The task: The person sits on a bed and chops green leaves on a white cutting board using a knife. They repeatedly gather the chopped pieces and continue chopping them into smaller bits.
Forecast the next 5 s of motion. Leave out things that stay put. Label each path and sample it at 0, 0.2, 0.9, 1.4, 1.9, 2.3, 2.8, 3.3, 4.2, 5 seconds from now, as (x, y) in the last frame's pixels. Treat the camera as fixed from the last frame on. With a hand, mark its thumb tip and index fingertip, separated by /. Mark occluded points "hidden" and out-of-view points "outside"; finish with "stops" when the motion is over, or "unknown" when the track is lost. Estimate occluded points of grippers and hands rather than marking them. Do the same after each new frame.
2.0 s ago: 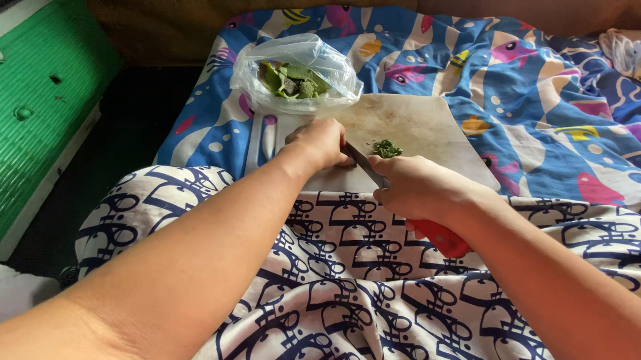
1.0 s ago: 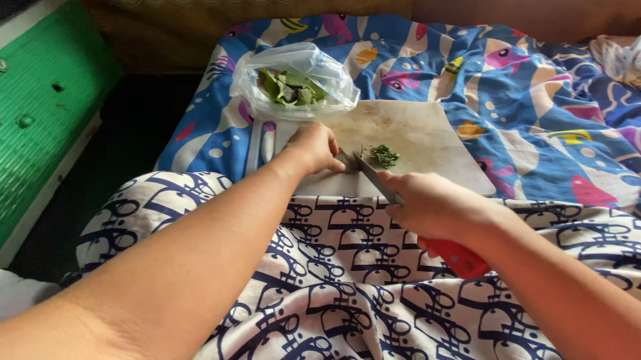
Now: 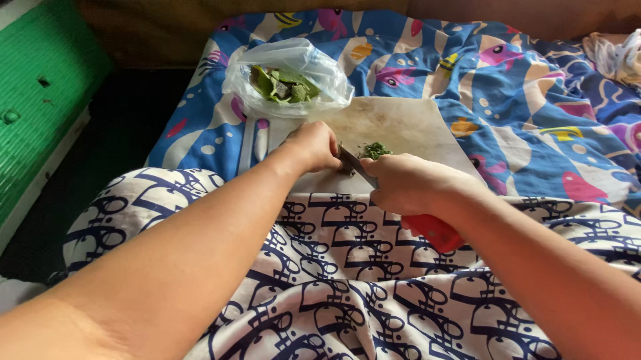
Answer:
red-handled knife: (371, 180) (364, 177) (350, 165) (350, 168) (371, 199) (361, 186) (350, 178) (409, 185) (422, 184) (389, 187)
dark green leaf: (346, 166) (344, 162) (344, 158) (345, 158) (349, 158) (346, 154) (346, 157) (346, 157) (361, 159) (355, 161)
left hand: (338, 169)/(333, 157) (341, 166)/(337, 153) (341, 167)/(338, 154) (339, 167)/(338, 154) (342, 166)/(338, 152) (340, 166)/(334, 156) (335, 166)/(333, 159) (337, 162)/(340, 143) (352, 168)/(345, 158) (354, 162)/(349, 155)
right hand: (380, 194)/(364, 166) (368, 189)/(360, 170) (363, 197)/(358, 173) (371, 202)/(361, 165) (382, 224)/(373, 178) (361, 202)/(356, 165) (370, 214)/(357, 166) (400, 207)/(389, 168) (409, 202)/(402, 159) (386, 202)/(370, 160)

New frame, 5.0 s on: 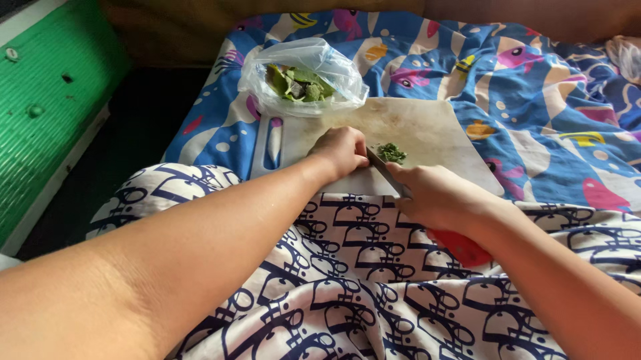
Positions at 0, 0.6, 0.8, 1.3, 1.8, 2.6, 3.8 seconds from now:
red-handled knife: (401, 189) (417, 194) (413, 184) (395, 190) (408, 187) (412, 199) (387, 200)
dark green leaf: (367, 162) (371, 158) (369, 158) (365, 160) (368, 157) (368, 160) (353, 159)
left hand: (365, 164)/(361, 156) (366, 163)/(362, 161) (360, 161)/(361, 158) (360, 162)/(358, 158) (361, 158)/(361, 157) (361, 165)/(353, 156) (352, 164)/(349, 158)
right hand: (397, 203)/(383, 162) (424, 209)/(400, 171) (409, 198)/(393, 156) (399, 207)/(384, 165) (402, 202)/(390, 158) (410, 215)/(396, 170) (384, 216)/(377, 173)

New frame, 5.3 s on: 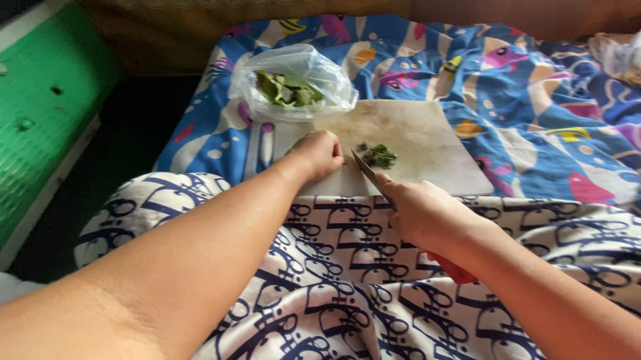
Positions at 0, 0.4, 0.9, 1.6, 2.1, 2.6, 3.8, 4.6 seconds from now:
red-handled knife: (386, 194) (376, 198) (380, 195) (380, 195) (378, 189) (390, 198) (407, 192) (396, 188)
purplish-green leaf: hidden hidden hidden hidden hidden hidden (338, 161) (354, 160)
left hand: (338, 160)/(337, 160) (337, 164)/(335, 161) (334, 158)/(335, 150) (341, 161)/(340, 144) (348, 166)/(346, 155) (284, 103)/(282, 102) (327, 163)/(318, 156) (348, 155)/(339, 141)
right hand: (396, 215)/(377, 172) (380, 213)/(363, 169) (381, 210)/(371, 169) (380, 210)/(364, 170) (384, 203)/(364, 162) (381, 213)/(374, 165) (398, 205)/(391, 158) (381, 203)/(381, 164)

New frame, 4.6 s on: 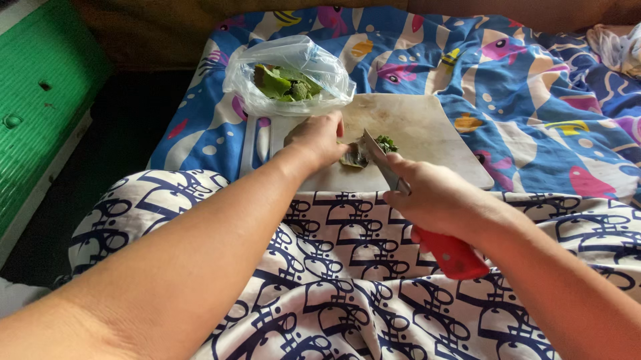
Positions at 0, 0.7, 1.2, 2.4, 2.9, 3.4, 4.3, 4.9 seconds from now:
red-handled knife: (397, 183) (382, 179) (371, 174) (368, 178) (396, 192) (357, 174) (366, 180) (352, 180)
purplish-green leaf: (354, 155) (343, 155) (345, 157) (342, 158) (346, 158) (342, 166) (341, 156) (346, 154)
left hand: (347, 150)/(339, 136) (338, 167)/(341, 142) (344, 172)/(335, 153) (345, 169)/(334, 151) (341, 162)/(337, 148) (335, 166)/(330, 154) stops
right hand: (381, 199)/(382, 158) (378, 193)/(368, 152) (380, 188)/(364, 156) (373, 191)/(358, 153) (394, 208)/(374, 166) (364, 188)/(353, 156) (366, 191)/(352, 155) (366, 203)/(350, 158)

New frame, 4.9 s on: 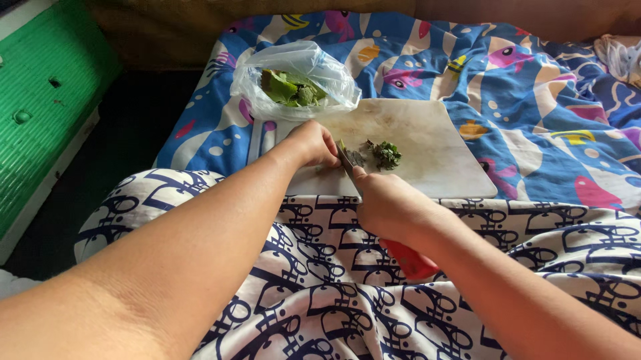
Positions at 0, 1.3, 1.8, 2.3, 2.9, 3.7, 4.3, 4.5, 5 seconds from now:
red-handled knife: (356, 183) (390, 193) (417, 183) (409, 183) (391, 192) (404, 191) (366, 184) (382, 202) (393, 195)
left hand: (336, 167)/(332, 157) (340, 166)/(336, 158) (343, 172)/(358, 160) (353, 170)/(346, 159) (355, 164)/(352, 159) (353, 166)/(348, 152) (346, 165)/(345, 161) (347, 163)/(346, 158) (351, 167)/(352, 160)
right hand: (369, 206)/(354, 162) (382, 208)/(368, 171) (405, 199)/(398, 160) (401, 198)/(391, 159) (381, 206)/(376, 166) (392, 205)/(382, 167) (382, 212)/(368, 169) (388, 221)/(374, 178) (388, 209)/(379, 166)

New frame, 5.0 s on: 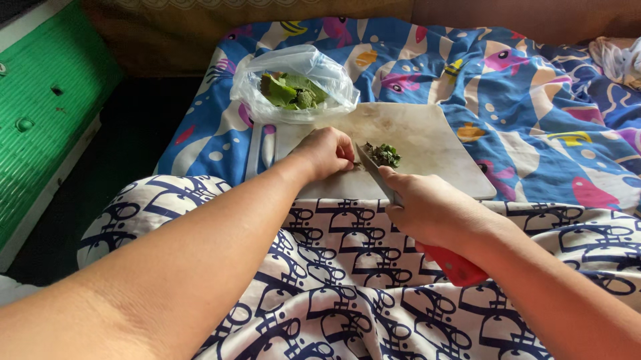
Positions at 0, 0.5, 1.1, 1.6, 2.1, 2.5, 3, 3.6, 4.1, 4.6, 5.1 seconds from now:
red-handled knife: (392, 196) (377, 193) (379, 198) (393, 198) (383, 195) (369, 193) (379, 196) (382, 207) (374, 198) stops
left hand: (349, 169)/(351, 161) (348, 169)/(348, 162) (345, 172)/(346, 166) (343, 169)/(343, 164) (343, 168)/(343, 162) (345, 168)/(344, 162) (343, 174)/(340, 164) (341, 169)/(339, 162) (339, 168)/(340, 161) (338, 165)/(338, 160) (334, 166)/(334, 162)
right hand: (386, 210)/(377, 167) (377, 211)/(367, 168) (377, 212)/(366, 168) (385, 213)/(378, 170) (376, 209)/(370, 165) (369, 209)/(360, 165) (372, 209)/(364, 166) (376, 224)/(367, 179) (366, 211)/(361, 167) (382, 216)/(368, 174) (370, 208)/(361, 164)

